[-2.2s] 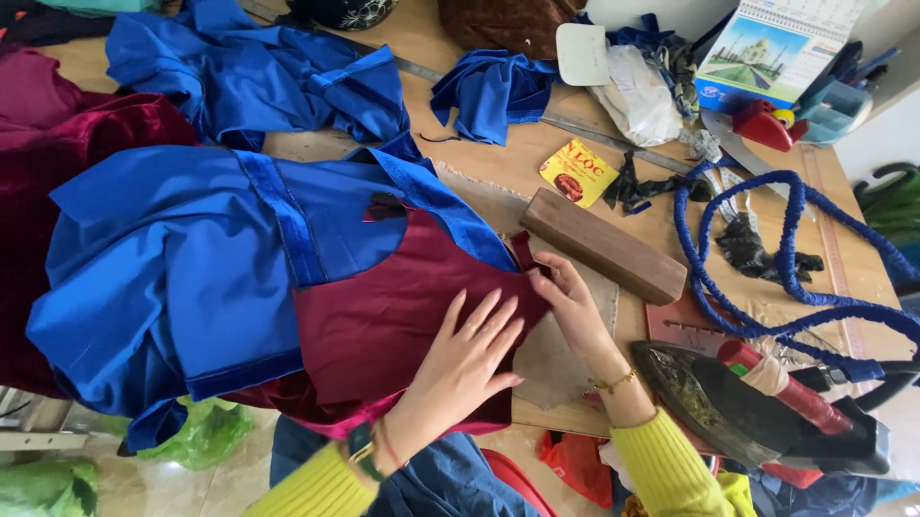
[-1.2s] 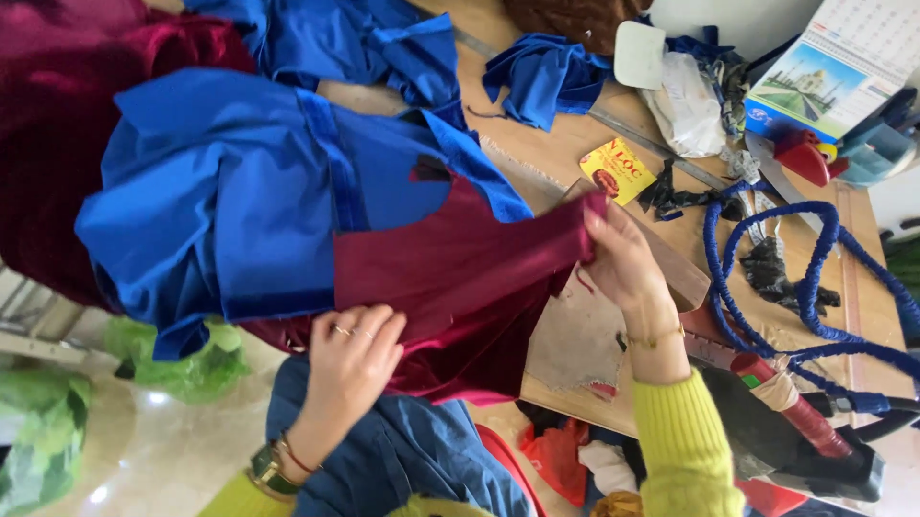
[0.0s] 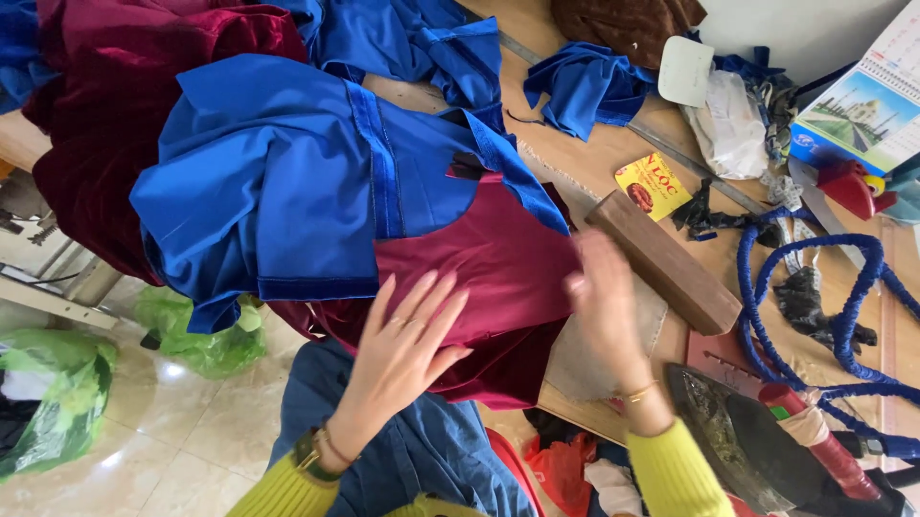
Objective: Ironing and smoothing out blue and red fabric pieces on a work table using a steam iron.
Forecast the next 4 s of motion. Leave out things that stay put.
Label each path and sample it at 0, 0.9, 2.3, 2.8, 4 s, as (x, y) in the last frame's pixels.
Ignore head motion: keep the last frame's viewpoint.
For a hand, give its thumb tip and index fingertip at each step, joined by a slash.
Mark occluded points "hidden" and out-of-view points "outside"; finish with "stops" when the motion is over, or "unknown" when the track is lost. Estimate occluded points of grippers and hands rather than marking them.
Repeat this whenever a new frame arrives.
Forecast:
maroon pressing cloth: (486, 266) (493, 258) (461, 253) stops
steam iron with red handle: (783, 452) (772, 444) (518, 291) (454, 272) (560, 334)
left hand: (467, 344)/(458, 294) (493, 333)/(479, 271) (359, 335)/(331, 294) (346, 337)/(323, 301) (406, 344)/(391, 294)
right hand: (577, 282)/(578, 240) (759, 407)/(792, 377) (500, 303)/(539, 282) (424, 283)/(476, 265) (547, 361)/(579, 317)

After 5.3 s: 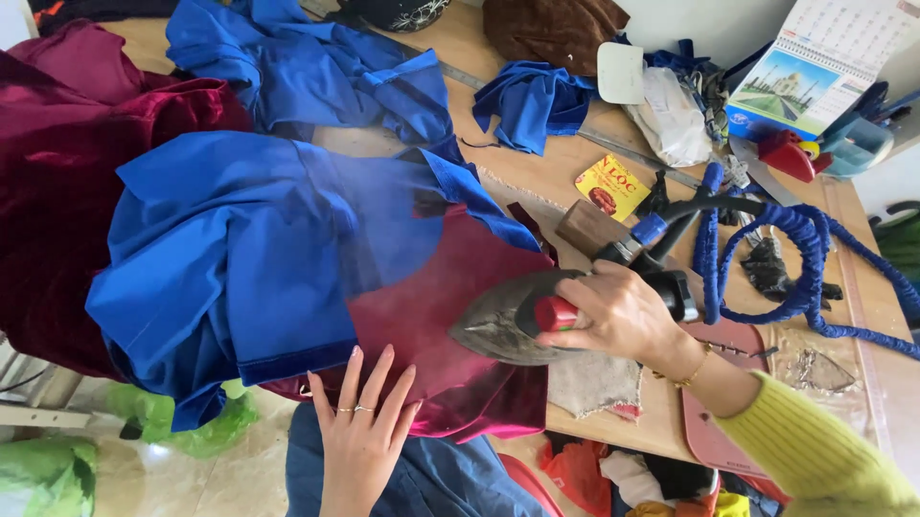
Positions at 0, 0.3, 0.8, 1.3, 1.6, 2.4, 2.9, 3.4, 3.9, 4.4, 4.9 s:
maroon pressing cloth: (446, 294) (446, 294) (475, 297) (509, 156) (451, 175) (421, 189) stops
steam iron with red handle: (558, 316) (650, 374) (778, 411) (786, 414) stops
wooden block: (611, 247) (611, 247) (611, 247) (611, 247) (645, 262) (485, 313) (504, 298) (642, 271) (640, 289) stops
blue garment with velvet trim: (280, 251) (280, 251) (280, 251) (280, 251) (280, 251) (280, 251) (280, 251) (280, 251) (297, 247) (293, 232) (293, 233)
left hand: (419, 399)/(414, 369) (420, 395)/(418, 377) (431, 370)/(427, 370) (454, 85)/(457, 97) (431, 234)/(434, 217) (383, 390)/(373, 352) (356, 377)/(359, 350) (345, 356)/(349, 344) (332, 329)/(338, 322) (320, 262)/(329, 256) (302, 306)/(303, 293)
right hand: (541, 341)/(576, 307) (638, 383)/(657, 350) (774, 386)/(798, 380) (690, 311)/(700, 278) (591, 270)/(600, 224) (448, 355)/(421, 303) (484, 336)/(472, 279) (605, 264)/(619, 219) (547, 307)/(539, 272) (535, 264)/(531, 255) (535, 252)/(530, 243)

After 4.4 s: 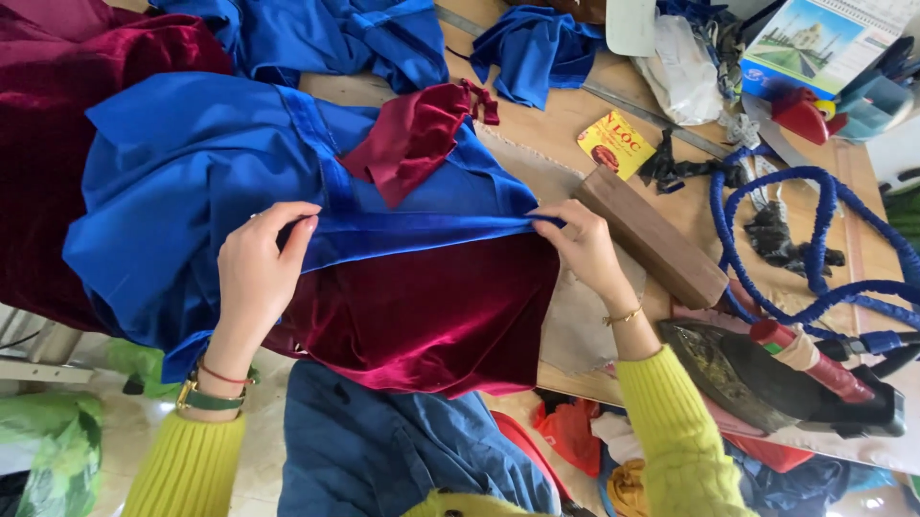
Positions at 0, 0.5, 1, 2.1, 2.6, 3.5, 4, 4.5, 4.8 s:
maroon pressing cloth: (413, 136) (413, 136) (413, 136) (413, 136) (413, 136) (432, 79) (490, 32) (640, 458) (561, 424)
blue garment with velvet trim: (280, 187) (279, 187) (270, 197) (329, 164) (341, 211) (340, 221) stops
left hand: (308, 217)/(318, 211) (290, 263)/(291, 250) (269, 283)/(265, 276) (187, 215)/(189, 180) (219, 309)/(256, 302) (453, 347)/(439, 283) (449, 342)/(439, 289) (506, 408)/(509, 345) (545, 448)/(541, 452)
right hand: (534, 223)/(529, 214) (533, 211)/(529, 201) (507, 213)/(512, 191) (582, 88)/(579, 78) (565, 240)/(551, 218) (477, 107)/(484, 123) (590, 48)/(582, 52) (672, 405)/(653, 384) (586, 382)/(579, 385)

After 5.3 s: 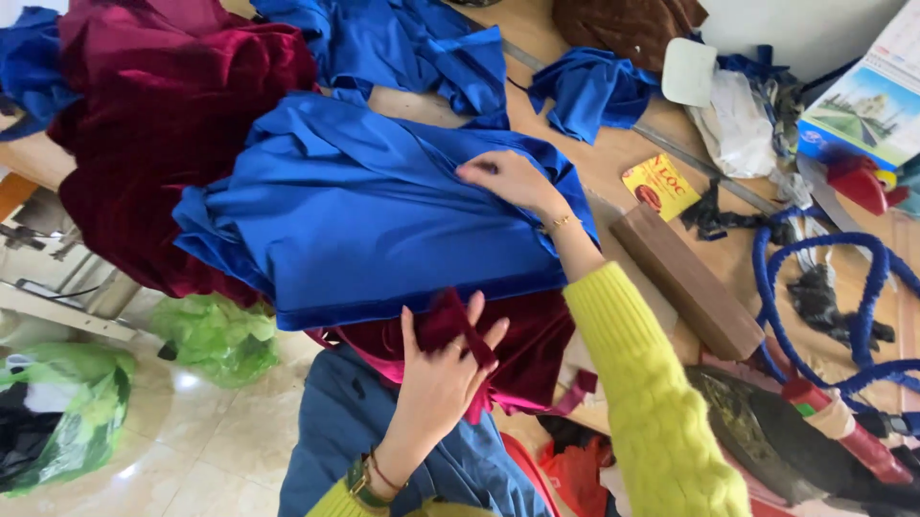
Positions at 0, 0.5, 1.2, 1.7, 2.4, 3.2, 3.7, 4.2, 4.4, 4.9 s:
maroon pressing cloth: (448, 327) (437, 317) (429, 346) (461, 401) (466, 324) (460, 339) (504, 347) (530, 376) (538, 419) (605, 437)
left hand: (493, 365)/(507, 322) (479, 354)/(493, 314) (476, 382)/(485, 345) (467, 403)/(484, 382) (372, 299)/(390, 306) (354, 336)/(355, 341) (420, 344)/(403, 326) (519, 395)/(522, 391) (501, 416)/(506, 413) (463, 430)/(465, 423)
right hand: (463, 171)/(465, 174) (521, 136)/(525, 137) (559, 241)/(562, 205) (469, 448)/(460, 398) (566, 292)/(561, 290) (560, 367)/(561, 371) (582, 322)/(588, 321) (542, 387)/(544, 364) (558, 449)/(543, 404) (708, 426)/(701, 410)

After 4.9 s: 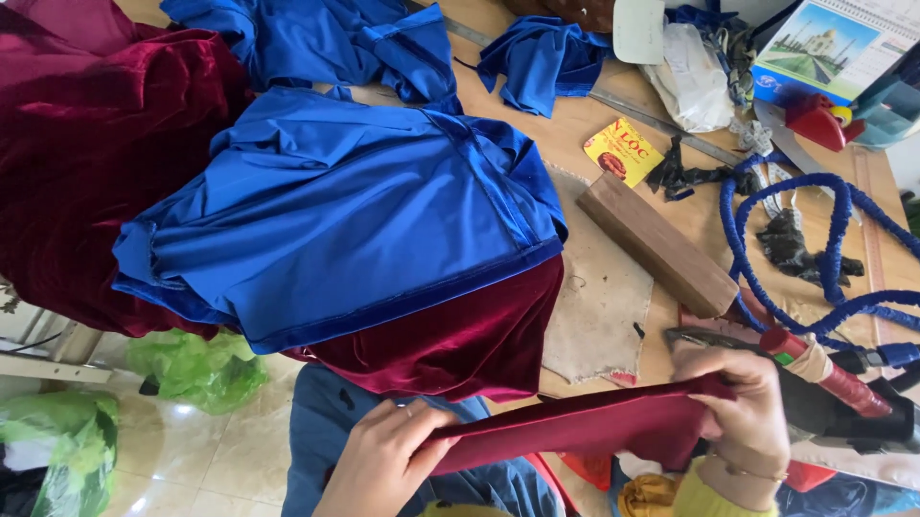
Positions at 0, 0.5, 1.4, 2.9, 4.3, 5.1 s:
maroon pressing cloth: (589, 427) (487, 302) (461, 304) (367, 317) stops
steam iron with red handle: (805, 388) (805, 388) (805, 388) (380, 277) (411, 254) (439, 257)
left hand: (451, 435)/(452, 427) (361, 328)/(364, 350) (427, 352)/(396, 300) (332, 362)/(327, 330) (385, 393)/(360, 342) (374, 382)/(356, 334)
right hand: (692, 395)/(684, 379) (587, 211)/(581, 205) (632, 310)/(645, 267) (393, 344)/(443, 301) (429, 329)/(474, 293) (471, 319)/(522, 285)

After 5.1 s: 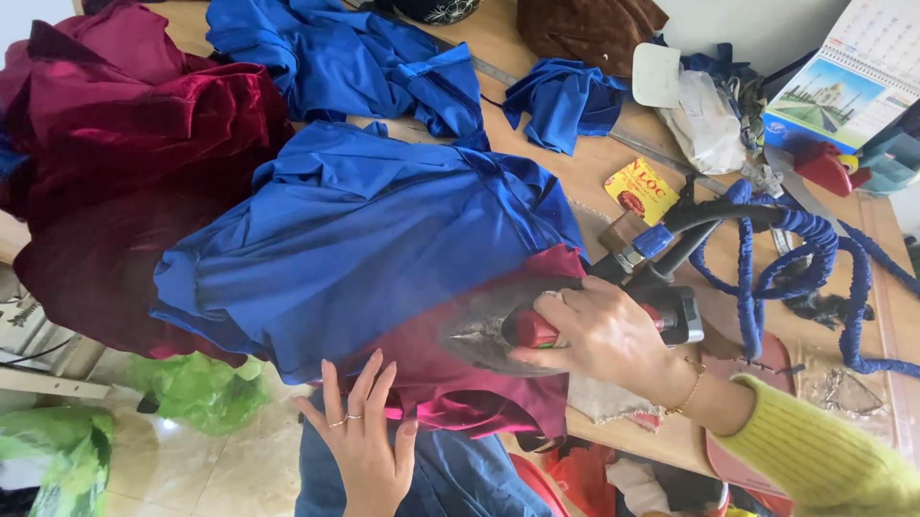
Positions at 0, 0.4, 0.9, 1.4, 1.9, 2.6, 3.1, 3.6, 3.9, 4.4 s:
maroon pressing cloth: (438, 359) (438, 359) (438, 359) (518, 339) (573, 304) (571, 401) stops
steam iron with red handle: (553, 327) (552, 331) (626, 375) (801, 436) (822, 441) (883, 499) stops
wooden block: (640, 251) (640, 251) (640, 251) (640, 251) (640, 251) (697, 297) (536, 364) (539, 366) (679, 281) (712, 291)
left hand: (412, 419)/(392, 368) (409, 416)/(392, 368) (409, 366)/(395, 332) (406, 339)/(397, 340) (619, 364)/(615, 351) (499, 422)/(508, 394) (382, 397)/(379, 370) (381, 386)/(381, 360) (377, 376)/(376, 355) (373, 321)/(372, 319)
right hand: (513, 359)/(562, 326) (519, 373)/(556, 323) (584, 373)/(599, 348) (766, 427)/(776, 399) (793, 407)/(795, 380) (649, 289)/(653, 228) (532, 362)/(492, 323) (529, 357)/(496, 308) (634, 275)/(636, 212) (624, 274)/(627, 230)

